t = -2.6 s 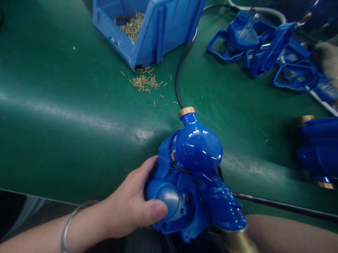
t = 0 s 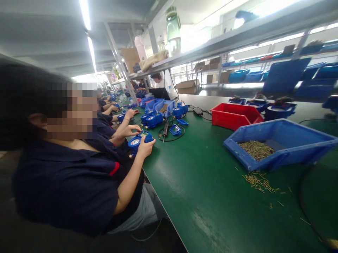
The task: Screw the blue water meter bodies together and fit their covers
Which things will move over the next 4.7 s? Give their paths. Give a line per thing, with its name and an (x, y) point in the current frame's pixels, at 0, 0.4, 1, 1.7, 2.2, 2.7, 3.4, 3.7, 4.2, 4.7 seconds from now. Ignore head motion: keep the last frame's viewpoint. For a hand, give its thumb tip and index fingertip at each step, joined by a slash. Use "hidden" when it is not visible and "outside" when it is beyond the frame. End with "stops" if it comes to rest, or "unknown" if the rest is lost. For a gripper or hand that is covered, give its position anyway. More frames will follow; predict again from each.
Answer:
left hand: (158, 133)/(168, 142) (247, 212)/(243, 203) outside unknown

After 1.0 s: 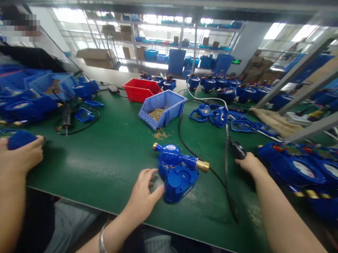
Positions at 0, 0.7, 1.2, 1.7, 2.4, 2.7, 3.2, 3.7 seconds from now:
blue water meter: (177, 171) (177, 177) (178, 177) (187, 188) (188, 187) (189, 188) (190, 191) (193, 195)
black electric screwdriver: (239, 152) (245, 169) stops
left hand: (163, 184)/(160, 171) (212, 166)/(211, 160) (206, 165)/(200, 165) (183, 170)/(186, 170) (187, 165)/(190, 167) (187, 169)/(190, 171) (209, 199)/(204, 191) (180, 218)/(178, 190)
right hand: (236, 152)/(238, 154) (182, 201)/(199, 177) (172, 197)/(202, 171) (187, 211)/(206, 170) (188, 206)/(203, 168) (188, 210)/(202, 168) (196, 219)/(207, 176) (213, 186)/(210, 181)

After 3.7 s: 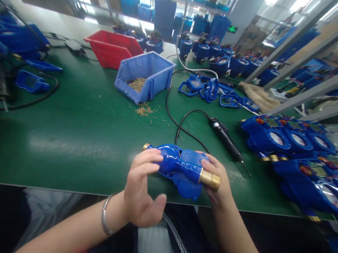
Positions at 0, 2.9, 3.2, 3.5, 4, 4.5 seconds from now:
blue water meter: (180, 169) hidden hidden hidden (50, 74) (50, 74)
blue water meter: (266, 137) (266, 137) (269, 137) (263, 136) (221, 137) (74, 130)
blue water meter: (312, 185) (335, 195) outside (336, 192) (267, 168) (205, 146)
left hand: (164, 194)/(162, 168) (248, 136)/(240, 129) (270, 136)/(263, 137) (265, 135)/(259, 137) (215, 136)/(219, 135) (73, 132)/(73, 130)
right hand: (200, 159)/(196, 154) outside (330, 195)/(322, 191) (328, 194)/(320, 189) unknown

